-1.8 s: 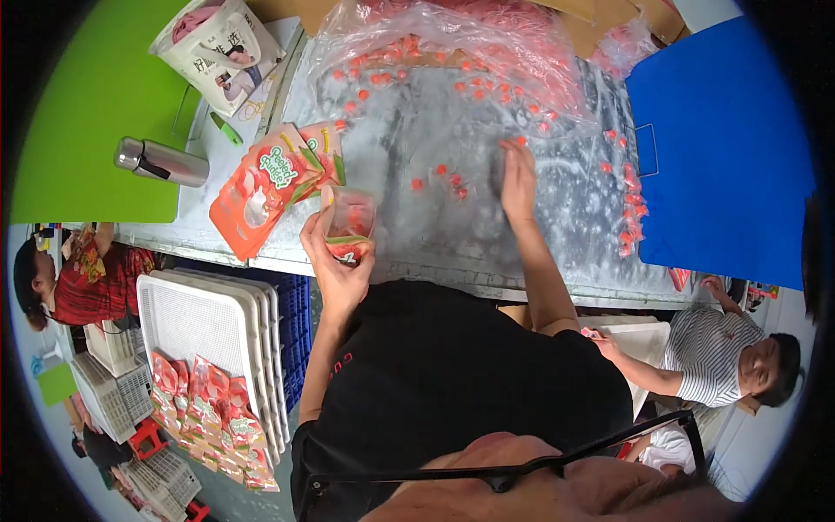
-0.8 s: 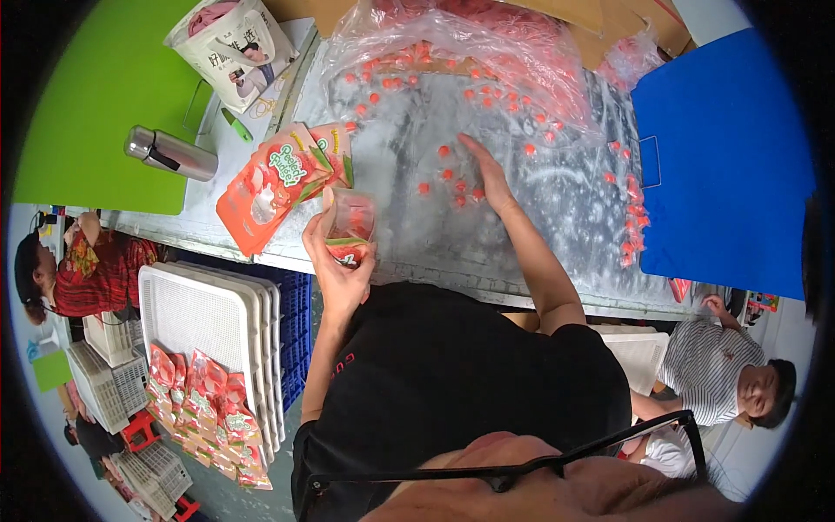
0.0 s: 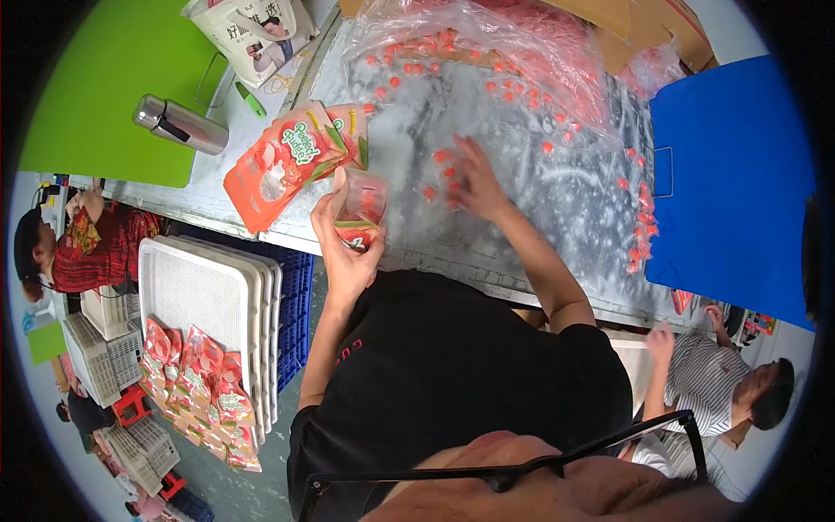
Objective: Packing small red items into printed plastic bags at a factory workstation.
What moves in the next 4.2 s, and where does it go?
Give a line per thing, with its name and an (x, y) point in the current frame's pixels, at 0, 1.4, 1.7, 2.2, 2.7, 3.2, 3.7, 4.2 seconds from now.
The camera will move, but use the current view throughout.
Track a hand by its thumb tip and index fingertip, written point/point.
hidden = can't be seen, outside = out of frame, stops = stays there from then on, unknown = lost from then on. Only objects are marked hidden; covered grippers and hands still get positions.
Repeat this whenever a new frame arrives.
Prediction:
red printed candy pouch: (360, 215) (387, 199) (350, 221) (369, 257) (379, 256) (362, 235) (359, 248) (332, 238)
handful of wrapped red candies: (446, 179) (392, 179) hidden hidden hidden hidden hidden hidden
left hand: (379, 232)/(337, 192) (416, 213)/(356, 174) (421, 211)/(363, 178) (394, 259)/(394, 231) (402, 242)/(400, 228) (344, 211)/(351, 195) (337, 217)/(359, 208) (309, 219)/(346, 189)
right hand: (449, 180)/(449, 147) (401, 114)/(376, 125) (381, 220)/(373, 199) (396, 240)/(383, 238) (420, 237)/(414, 226) (394, 191)/(393, 186) (391, 196)/(383, 191) (352, 249)/(332, 209)

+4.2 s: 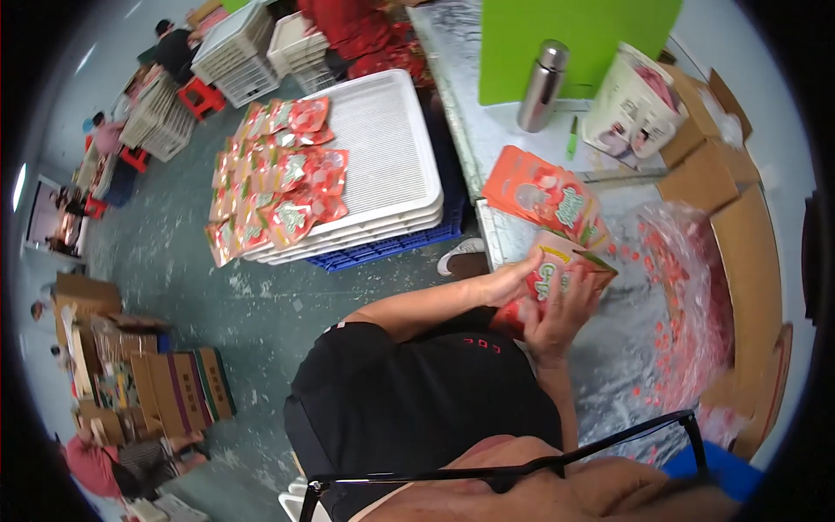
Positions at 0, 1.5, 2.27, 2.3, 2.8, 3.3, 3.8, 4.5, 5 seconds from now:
red printed candy pouch: (551, 283) (334, 140) stops
large clear plastic bag of red candies: (685, 294) (685, 294) (666, 297) (683, 297) (682, 316) (684, 309) stops
left hand: (538, 250)/(561, 265) (415, 139)/(410, 123) (663, 298)/(670, 299) (660, 306)/(668, 308) (666, 281)/(677, 266) (608, 299)/(629, 286) (570, 229)/(567, 207) (569, 241)/(569, 244) (590, 231)/(583, 224)
right hand: (531, 297)/(561, 269) (637, 297)/(635, 294) (705, 301)/(717, 302) (705, 300)/(716, 302) (682, 298)/(686, 296) (644, 345)/(666, 346) (576, 318)/(604, 307) (569, 254)/(582, 240) (566, 243)/(571, 233)

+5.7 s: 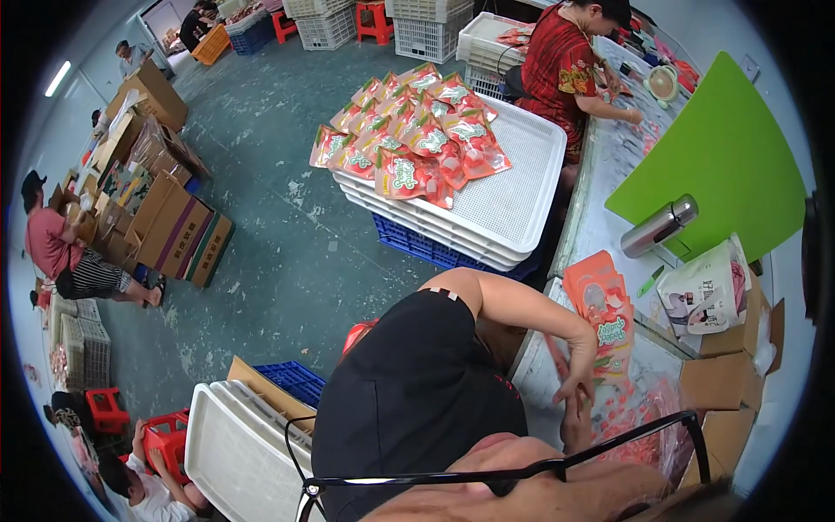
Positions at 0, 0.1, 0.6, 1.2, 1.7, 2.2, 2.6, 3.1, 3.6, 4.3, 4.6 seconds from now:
red printed candy pouch: (564, 359) (553, 364) (549, 363) (560, 359) (569, 372) (570, 367) (566, 361) (571, 381) (581, 405) (586, 380) (586, 369)
handful of wrapped red candies: hidden hidden hidden (572, 404) (566, 429) (570, 416) (558, 402) (578, 407) (585, 414) hidden hidden
left hand: (549, 399)/(585, 406) (546, 404)/(585, 405) (557, 391)/(588, 381) (546, 376)/(576, 363) (547, 378)/(584, 363) (549, 375)/(586, 361) (548, 371)/(582, 354) (543, 398)/(587, 386) (547, 410)/(596, 393) (563, 386)/(601, 356) (564, 381)/(596, 346)
right hand: (574, 391)/(573, 382) (570, 394)/(565, 388) (605, 404)/(611, 393) (563, 427)/(585, 426) (561, 446)/(583, 454) (556, 413)/(589, 414) (551, 391)/(564, 389) (584, 391)/(588, 394) (609, 418)/(603, 409) (579, 437)/(592, 432) (570, 450)/(587, 452)

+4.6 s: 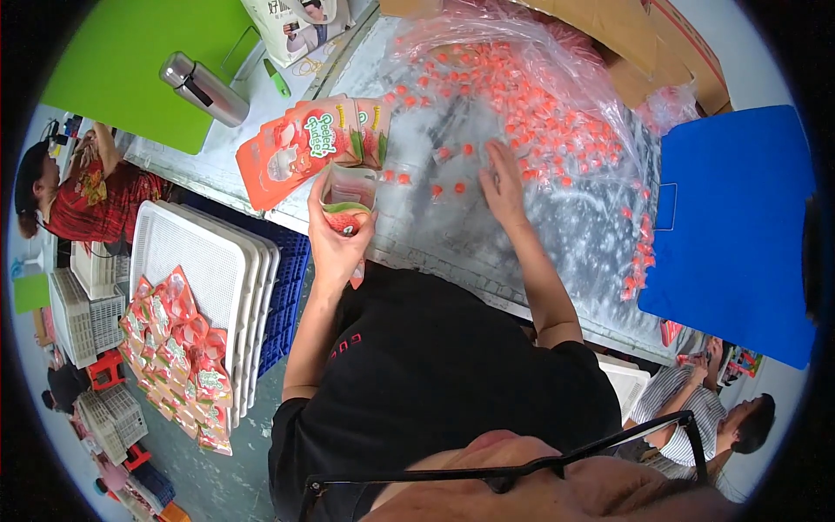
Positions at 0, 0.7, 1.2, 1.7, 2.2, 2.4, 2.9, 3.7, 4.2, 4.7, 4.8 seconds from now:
red printed candy pouch: (347, 210) (339, 210) (324, 212) (360, 210) (386, 205) (394, 205) (357, 205) (348, 216) (342, 215) (332, 217) (332, 216)
handful of wrapped red candies: (437, 172) (429, 178) (394, 173) (436, 163) (414, 182) hidden hidden hidden hidden hidden hidden
handful of wrapped red candies: hidden hidden hidden hidden hidden hidden (415, 92) (420, 164) stops
left hand: (373, 218)/(329, 178) (367, 220)/(322, 181) (351, 216)/(301, 176) (382, 227)/(346, 176) (410, 224)/(378, 166) (416, 227)/(391, 165) (379, 216)/(332, 171) (375, 221)/(321, 179) (370, 221)/(317, 181) (360, 222)/(302, 185) (361, 222)/(303, 184)
right hand: (484, 169)/(490, 144) (427, 193)/(423, 163) (380, 202)/(365, 173) (420, 142)/(425, 152) (418, 141)/(401, 150) (412, 133)/(400, 141) (396, 100)/(402, 82) (484, 147)/(486, 122) (469, 139)/(469, 121) (437, 151)/(445, 121) (432, 156)/(442, 123)

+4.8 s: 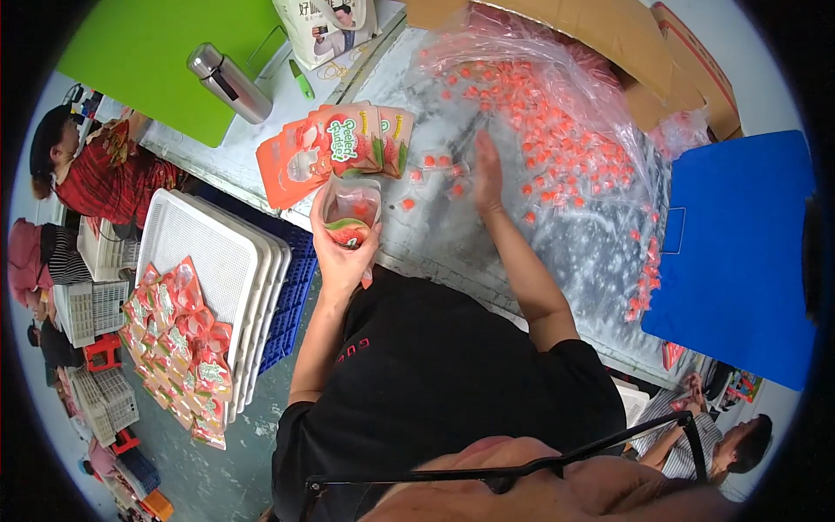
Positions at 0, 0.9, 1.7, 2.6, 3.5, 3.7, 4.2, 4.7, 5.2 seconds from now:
red printed candy pouch: (351, 219) (405, 219) (421, 202) (413, 237) (410, 232) (412, 231) (414, 233) (408, 228) (385, 219)
handful of wrapped red candies: (436, 176) (472, 173) (428, 189) hidden hidden hidden hidden hidden hidden
left hand: (379, 227)/(326, 185) (409, 232)/(378, 181) (434, 222)/(403, 175) (419, 262)/(411, 239) (386, 215)/(389, 204) (386, 217)/(390, 209) (389, 217)/(399, 213) (379, 204)/(391, 207) (337, 211)/(361, 204)
right hand: (450, 169)/(462, 137) (477, 148)/(467, 155) (433, 144)/(413, 147) (436, 258)/(432, 253) (432, 208)/(426, 205) (436, 203)/(431, 203) (428, 207)/(421, 199) (421, 200)/(416, 195) (399, 190)/(392, 195)

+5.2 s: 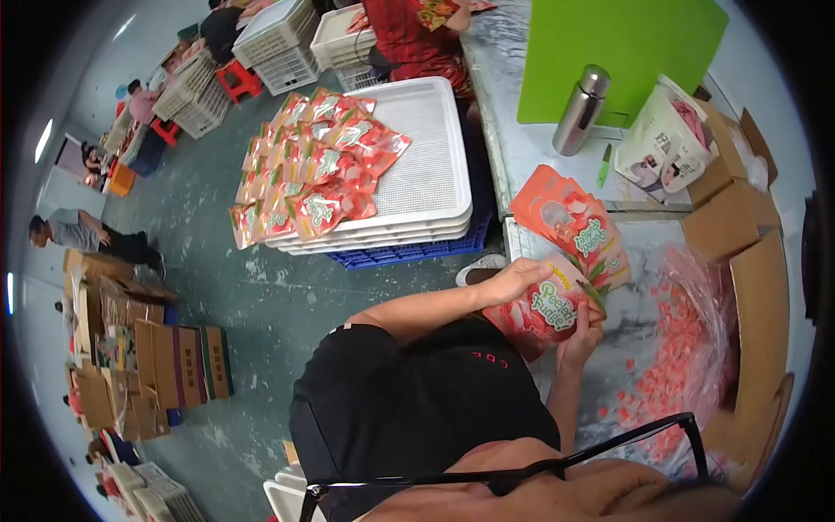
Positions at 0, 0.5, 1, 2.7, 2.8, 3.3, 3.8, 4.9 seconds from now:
red printed candy pouch: (544, 304) (356, 188) (347, 183) hidden hidden hidden hidden hidden
red printed candy pouch: (568, 219) (568, 219) (568, 219) (567, 215) (584, 232) (591, 274) (590, 319) hidden
left hand: (550, 269)/(561, 284) (331, 178)/(317, 176) (397, 165)/(379, 146) (590, 258)/(583, 253) (594, 266)/(584, 259) (591, 301)/(583, 298) (570, 297)/(570, 300) (489, 348)/(491, 355)
right hand: (585, 306)/(579, 303) (581, 311)/(579, 303) (588, 335)/(585, 331) (586, 278)/(604, 262) (584, 287)/(600, 275) (578, 332)/(582, 332) (620, 382)/(663, 354) (517, 500)/(574, 436)

